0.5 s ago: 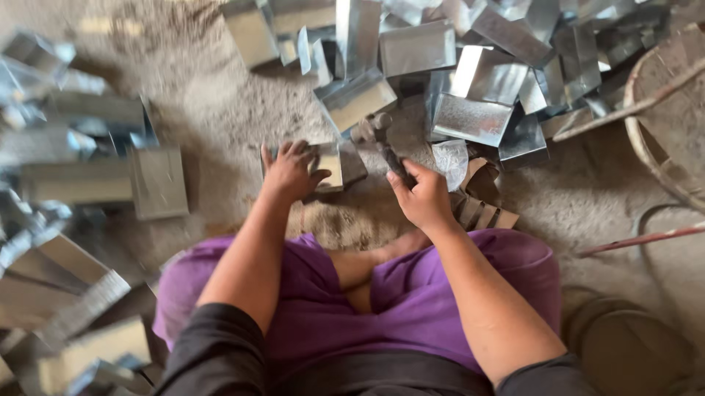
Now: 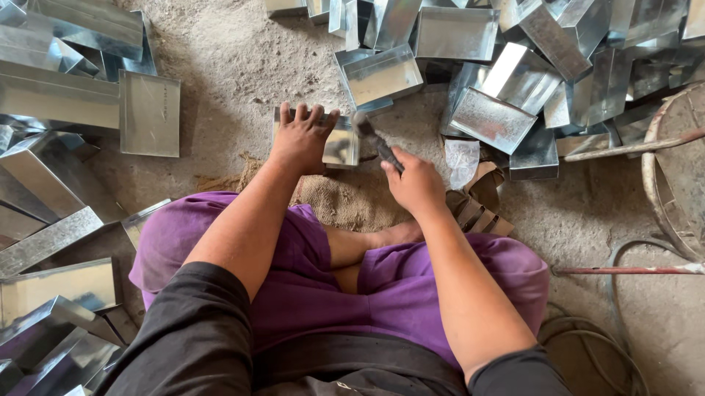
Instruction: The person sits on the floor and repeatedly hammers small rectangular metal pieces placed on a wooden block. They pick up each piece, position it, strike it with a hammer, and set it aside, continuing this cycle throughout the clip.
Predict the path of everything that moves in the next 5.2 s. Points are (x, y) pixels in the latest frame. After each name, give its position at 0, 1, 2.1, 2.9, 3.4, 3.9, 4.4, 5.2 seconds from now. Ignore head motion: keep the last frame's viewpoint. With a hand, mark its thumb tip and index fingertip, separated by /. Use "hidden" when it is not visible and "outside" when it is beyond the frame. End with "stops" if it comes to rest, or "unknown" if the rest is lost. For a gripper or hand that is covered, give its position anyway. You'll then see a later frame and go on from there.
ball-peen hammer: (377, 141) (378, 157) (389, 151) (410, 130) (395, 144) (421, 136) (415, 136) (359, 181)
rectangular sheet-metal tray: (317, 139) (316, 133) (309, 161) (330, 134) (324, 137) (327, 140) (321, 135) (302, 172)
left hand: (328, 172)/(340, 110) (326, 173)/(330, 104) (327, 149)/(293, 120) (335, 171)/(333, 104) (355, 142)/(322, 99) (334, 152)/(315, 95) (355, 173)/(328, 104) (312, 216)/(303, 131)
right hand: (384, 163)/(388, 150) (386, 178)/(393, 171) (396, 173)/(405, 159) (415, 156)/(416, 158) (408, 163)/(412, 163) (417, 155)/(414, 166) (413, 156)/(411, 167) (368, 212)/(365, 203)

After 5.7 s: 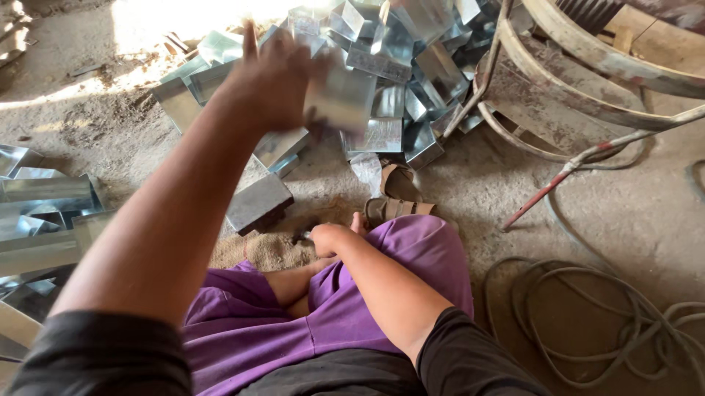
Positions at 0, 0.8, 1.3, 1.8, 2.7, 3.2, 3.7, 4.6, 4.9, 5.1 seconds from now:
ball-peen hammer: (305, 235) (319, 231) (321, 215) (327, 200) (313, 154) (316, 149) (309, 149) (305, 174) (299, 170) (303, 168)
rectangular sheet-metal tray: (131, 317) (131, 317) (131, 317) (139, 319) (233, 204) (232, 209) (235, 205) (231, 215) (245, 205) (245, 201)
left hand: (315, 118)/(329, 56) (114, 306)/(98, 301) (138, 346)/(114, 346) (136, 345)/(128, 346) (218, 193)/(221, 185) (237, 199)/(239, 196) (237, 199)/(240, 193) (231, 194)/(236, 188) (254, 204)/(228, 178) (266, 228)/(230, 176)
right hand: (327, 251)/(314, 242) (321, 245)/(317, 220) (332, 224)/(329, 214) (329, 210)/(333, 212) (314, 172)/(321, 168) (306, 171)/(308, 163) (308, 174)/(313, 178) (305, 193)/(312, 201) (303, 188)/(310, 192) (302, 184)/(305, 175)

